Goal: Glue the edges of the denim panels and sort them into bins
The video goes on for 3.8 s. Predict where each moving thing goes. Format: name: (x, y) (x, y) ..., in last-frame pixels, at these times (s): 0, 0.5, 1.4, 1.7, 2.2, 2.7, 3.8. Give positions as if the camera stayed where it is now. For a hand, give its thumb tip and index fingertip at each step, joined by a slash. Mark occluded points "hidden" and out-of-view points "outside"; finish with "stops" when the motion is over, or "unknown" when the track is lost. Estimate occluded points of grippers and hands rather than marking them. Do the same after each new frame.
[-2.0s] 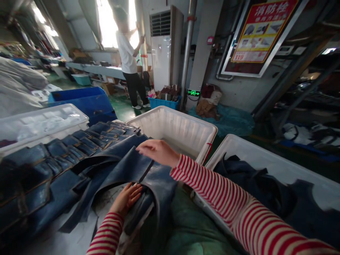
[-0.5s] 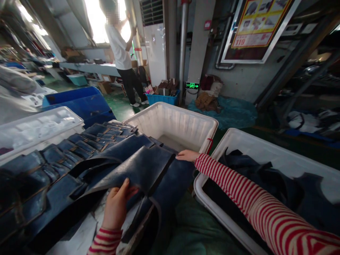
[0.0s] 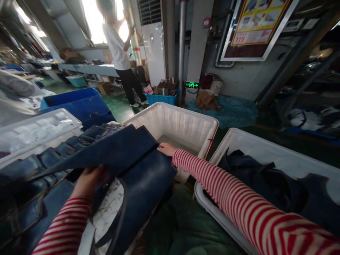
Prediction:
blue denim panel with center seam: (135, 163) (144, 171) (145, 172) (145, 170) (141, 172) (142, 170) (145, 168)
left hand: (104, 167)/(104, 163) (133, 183)/(131, 176) (125, 231)/(127, 212) (129, 233)/(129, 214) (111, 228)/(116, 209) (115, 213)/(114, 203) (153, 196)/(153, 189)
right hand: (159, 151)/(160, 152) (160, 158)/(161, 157) (160, 157)/(162, 157) (160, 157)/(162, 157) (161, 156)/(162, 157) (160, 157)/(162, 157) (169, 154)/(168, 151)

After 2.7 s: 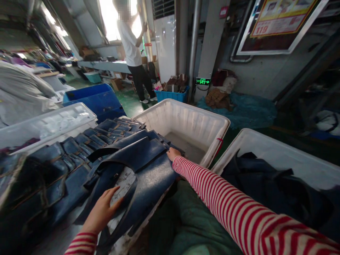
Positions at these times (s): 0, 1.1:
left hand: (124, 200)/(122, 192) (159, 189)/(159, 183)
right hand: (167, 153)/(169, 153) (175, 150)/(175, 147)

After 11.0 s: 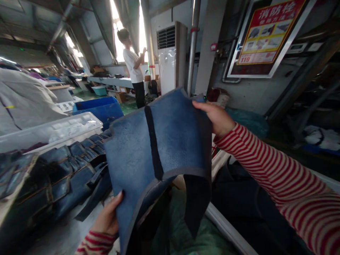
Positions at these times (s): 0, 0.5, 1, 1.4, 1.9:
blue denim panel with center seam: (155, 145) (121, 154) (140, 151) (138, 155) (135, 156)
right hand: (198, 102)/(189, 105) (157, 155)/(152, 155) (155, 171)/(157, 172) (156, 163)/(159, 165) (156, 165)/(159, 165)

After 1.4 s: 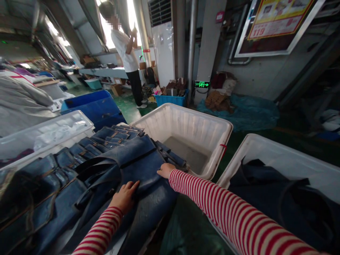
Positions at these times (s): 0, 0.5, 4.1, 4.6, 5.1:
blue denim panel with center seam: hidden hidden (177, 126) (148, 192) outside
left hand: (130, 198)/(140, 182) (136, 199)/(149, 190) outside/(170, 204) unknown

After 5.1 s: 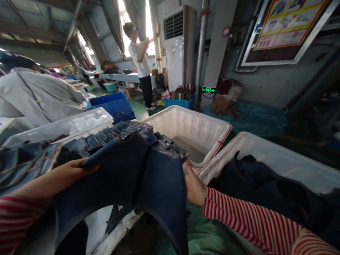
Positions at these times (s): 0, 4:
left hand: (106, 168)/(105, 166) (134, 218)/(133, 213)
right hand: (181, 165)/(168, 175) (124, 212)/(118, 206)

